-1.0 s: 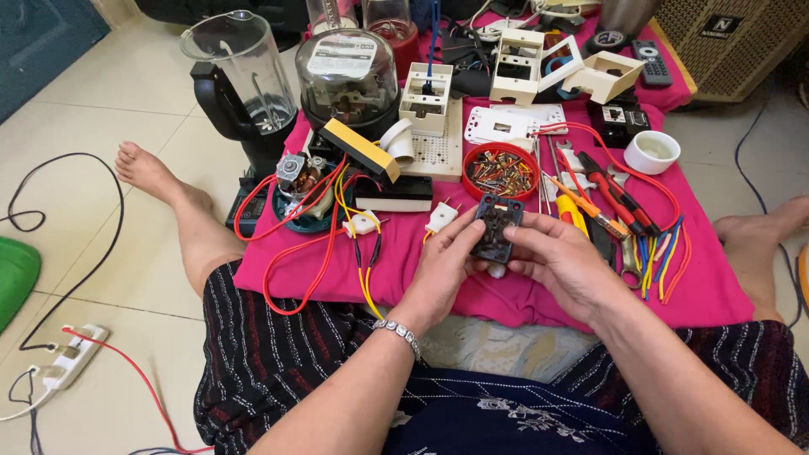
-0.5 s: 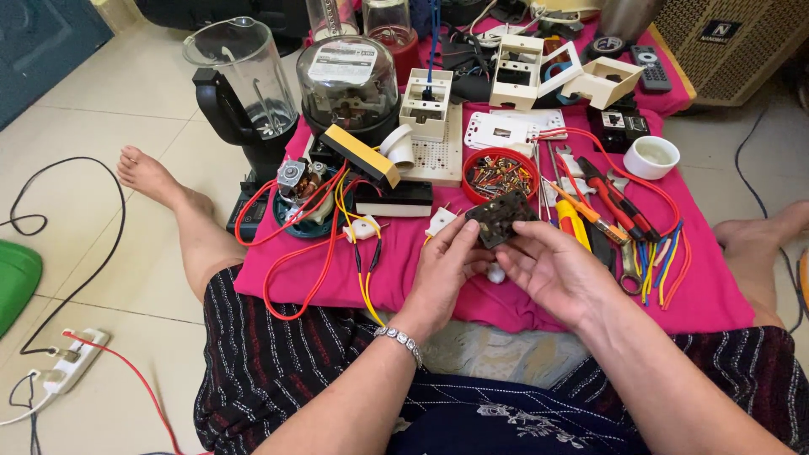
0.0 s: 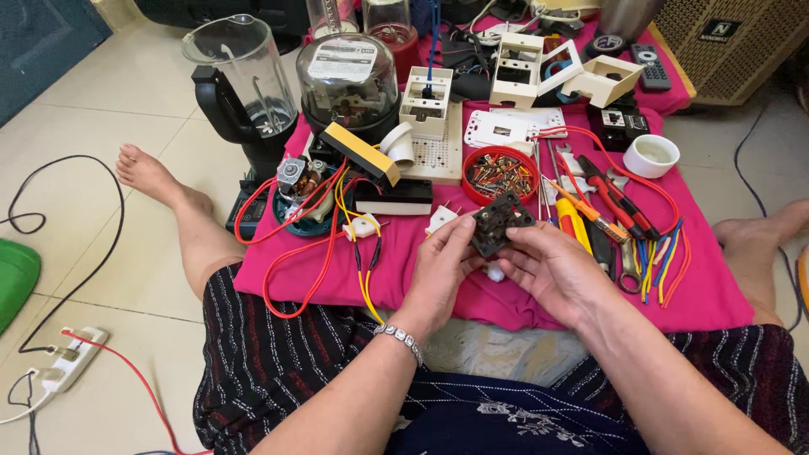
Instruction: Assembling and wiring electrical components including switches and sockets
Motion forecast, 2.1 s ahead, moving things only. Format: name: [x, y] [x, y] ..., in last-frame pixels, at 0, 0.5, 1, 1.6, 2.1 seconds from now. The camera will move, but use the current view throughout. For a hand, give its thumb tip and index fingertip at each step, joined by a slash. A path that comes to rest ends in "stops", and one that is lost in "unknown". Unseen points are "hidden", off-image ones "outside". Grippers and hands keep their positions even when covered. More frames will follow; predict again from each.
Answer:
black electrical socket block: [501, 224] [497, 230] [498, 232] [472, 219] [469, 218]
left hand: [472, 219]/[480, 212] [479, 222]/[482, 223] [493, 232]/[493, 224] [472, 235]/[475, 220] [471, 233]/[474, 220]
right hand: [506, 232]/[521, 231] [505, 234]/[508, 216] [509, 230]/[516, 208] [618, 204]/[621, 200] [571, 193]/[572, 186]

